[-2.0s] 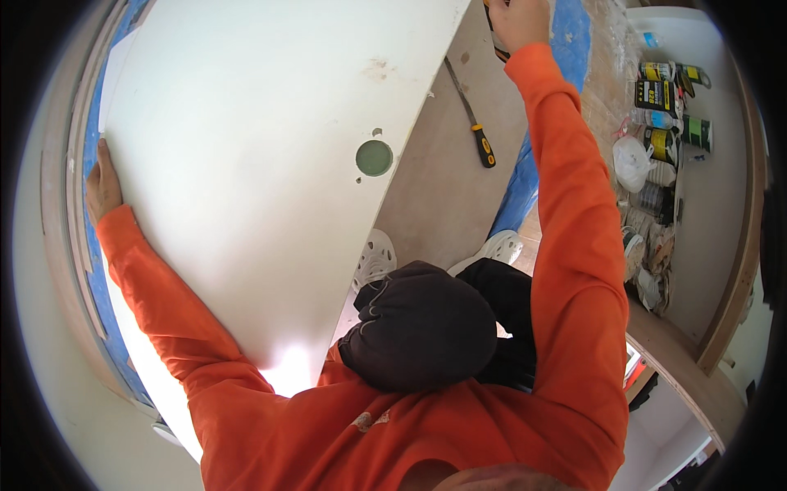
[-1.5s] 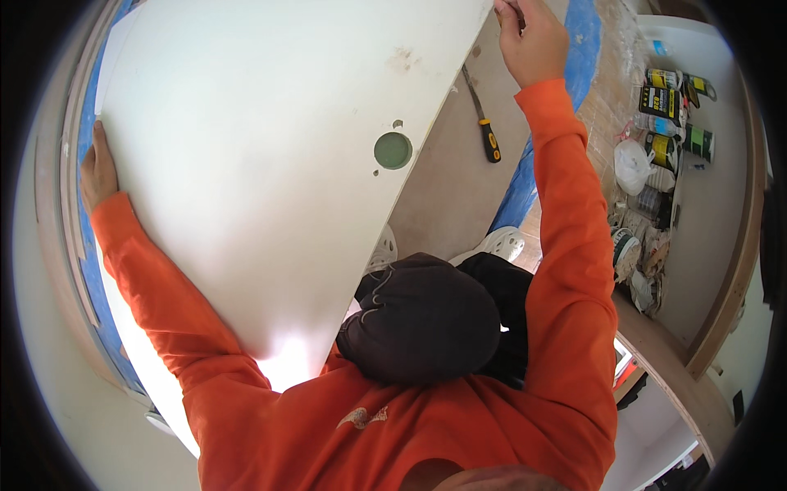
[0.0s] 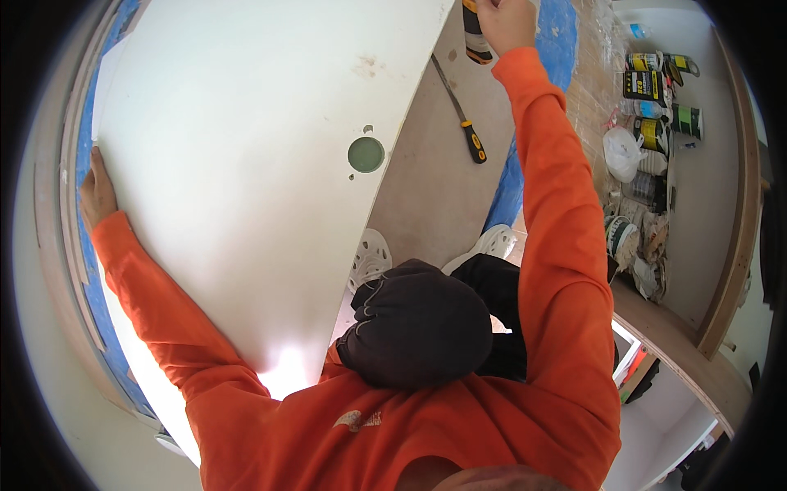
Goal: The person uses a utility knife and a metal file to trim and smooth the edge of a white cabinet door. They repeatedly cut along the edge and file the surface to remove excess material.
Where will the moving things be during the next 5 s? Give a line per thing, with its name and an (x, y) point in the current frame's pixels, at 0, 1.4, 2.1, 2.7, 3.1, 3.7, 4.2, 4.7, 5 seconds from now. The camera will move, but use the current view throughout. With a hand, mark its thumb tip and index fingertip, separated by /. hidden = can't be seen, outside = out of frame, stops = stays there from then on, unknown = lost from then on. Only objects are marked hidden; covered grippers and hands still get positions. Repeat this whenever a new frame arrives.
black and yellow utility knife: (472, 25) hidden (474, 60) hidden hidden (487, 46) hidden hidden hidden
right hand: outside (429, 85)/(423, 78) (463, 21)/(464, 21) outside outside outside outside (450, 20)/(455, 21) (441, 43)/(445, 42)

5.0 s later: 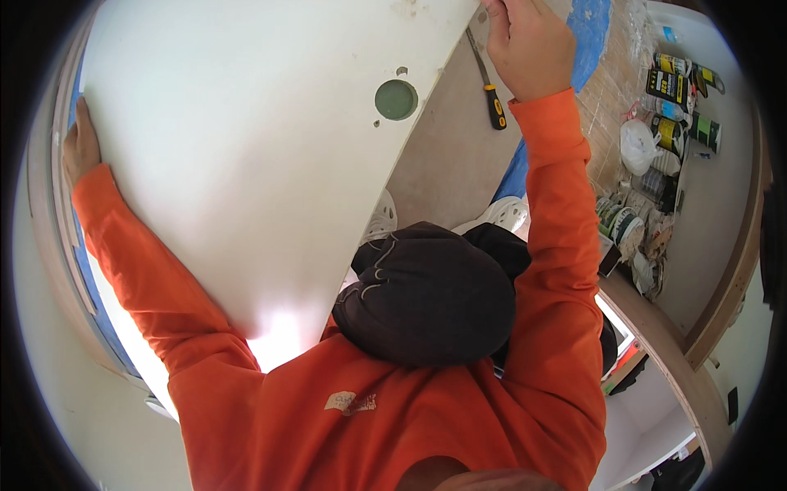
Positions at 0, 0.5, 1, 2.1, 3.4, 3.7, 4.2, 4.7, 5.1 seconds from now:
black and yellow utility knife: hidden hidden (509, 112) (549, 205) (512, 51) (516, 50) (522, 48) stops
left hand: (83, 99)/(84, 120) (83, 96)/(85, 117) (89, 87)/(93, 106) (428, 59)/(443, 37) outside outside outside stops
right hand: outside (457, 48)/(457, 42) (502, 51)/(505, 50) (562, 161)/(541, 154) outside outside outside/(477, 0) stops

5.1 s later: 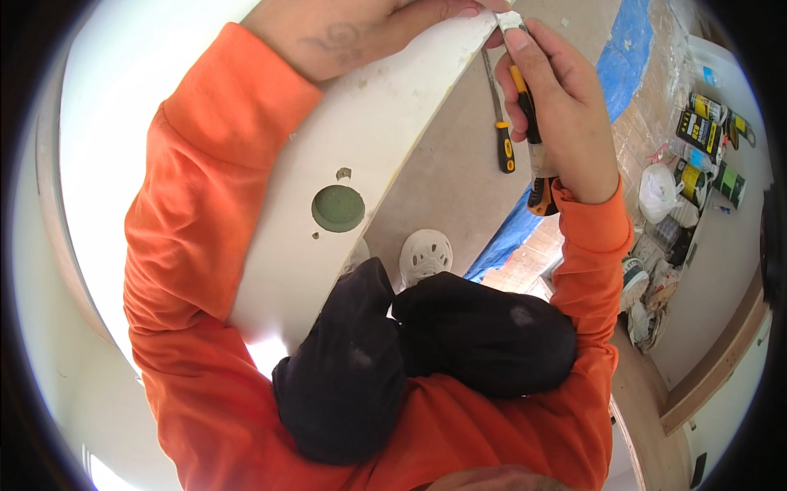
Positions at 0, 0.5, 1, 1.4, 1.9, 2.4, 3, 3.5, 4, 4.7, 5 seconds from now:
black and yellow utility knife: (531, 120) (531, 126) (526, 119) (509, 142) (526, 119) (529, 120) (524, 118) (509, 137) (516, 129) (524, 116) (524, 117)
left hand: (465, 10)/(497, 9) (456, 9)/(501, 9) (420, 3)/(495, 3) outside outside/(496, 1) outside/(485, 8) outside/(483, 1) outside/(472, 15) outside/(489, 15) outside/(488, 8) outside/(486, 7)
right hand: (511, 33)/(484, 43) (515, 31)/(487, 52) (506, 23)/(492, 56) (479, 54)/(468, 90) (511, 27)/(488, 50) (508, 31)/(493, 64) (505, 29)/(486, 55) (489, 47)/(472, 79) (500, 38)/(476, 64) (506, 29)/(485, 52) (504, 32)/(483, 54)

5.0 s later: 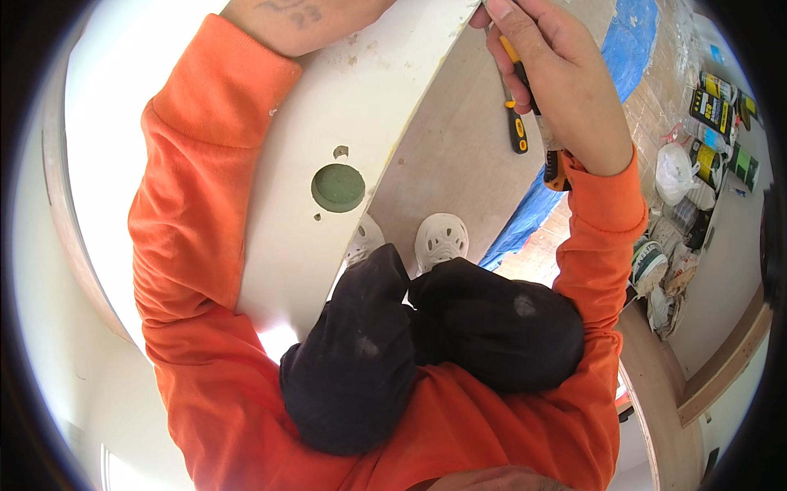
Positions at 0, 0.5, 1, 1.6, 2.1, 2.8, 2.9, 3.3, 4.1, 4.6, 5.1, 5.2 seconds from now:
black and yellow utility knife: (528, 91) (533, 83) (531, 85) (518, 106) (582, 164) (370, 111) (371, 111) (418, 127) (493, 108) stops
left hand: outside outside outside outside (394, 68)/(433, 20) (412, 70)/(446, 28) (410, 73)/(443, 33) (426, 60)/outside (427, 75)/outside (432, 76)/outside (425, 66)/outside (434, 74)/outside
right hand: (498, 5)/(480, 29) outside/(485, 27) (497, 2)/(487, 32) (488, 14)/(479, 50) (603, 97)/(573, 89) (378, 124)/(380, 96) (380, 126)/(382, 103) (410, 119)/(421, 91) (465, 93)/(501, 94) (465, 92)/(502, 91) (460, 84)/(499, 89) (459, 83)/(501, 90)

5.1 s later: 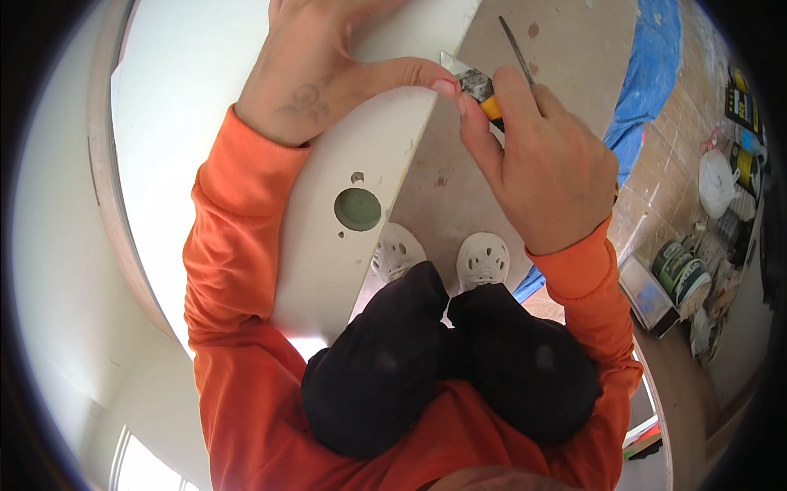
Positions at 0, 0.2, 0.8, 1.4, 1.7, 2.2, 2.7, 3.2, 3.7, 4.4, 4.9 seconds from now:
black and yellow utility knife: (500, 122) (501, 126) (510, 108) (506, 119) (506, 116) (503, 115) (501, 111) (508, 112) (510, 107) (511, 98) (516, 91)
left hand: (433, 93)/outside (442, 100)/outside (439, 83)/outside (437, 97)/outside (439, 93)/outside (444, 87)/outside (437, 72)/outside (438, 89)/outside (437, 76)/outside (439, 68)/outside (446, 58)/outside
right hand: (470, 107)/(509, 108) (469, 106)/(511, 109) (475, 85)/(516, 89) (466, 105)/(506, 104) (465, 100)/(506, 103) (462, 94)/(503, 97) (457, 86)/(499, 87) (466, 97)/(502, 91) (458, 88)/(498, 85) (459, 81)/(501, 74) (465, 69)/(503, 60)

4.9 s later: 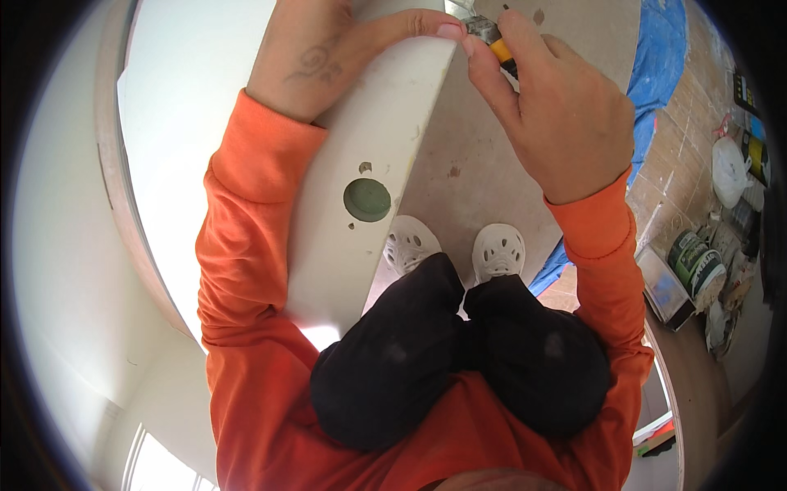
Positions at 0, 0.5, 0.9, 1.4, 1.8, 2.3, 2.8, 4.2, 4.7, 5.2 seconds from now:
black and yellow utility knife: (513, 68) (522, 67) (527, 58) (601, 156) (561, 227) stops
metal file with black and yellow handle: (529, 43) (529, 43) (529, 43) (529, 43) (529, 43) (606, 129) (674, 283) (663, 117) (666, 90) (639, 159)
left hand: (447, 45)/outside (449, 42)/outside (453, 35)/outside (437, 113)/(462, 58) (473, 99)/(483, 19) outside outside outside/(136, 26) outside/(139, 23) outside/(134, 28)
right hand: (468, 55)/(506, 45) (470, 53)/(511, 48) (478, 43)/(515, 48) (547, 136)/(559, 130) (496, 134)/(512, 118) (545, 105)/(549, 105) (520, 155)/(524, 157) (540, 74)/(550, 82) (540, 67)/(552, 76) (520, 90)/(529, 97)

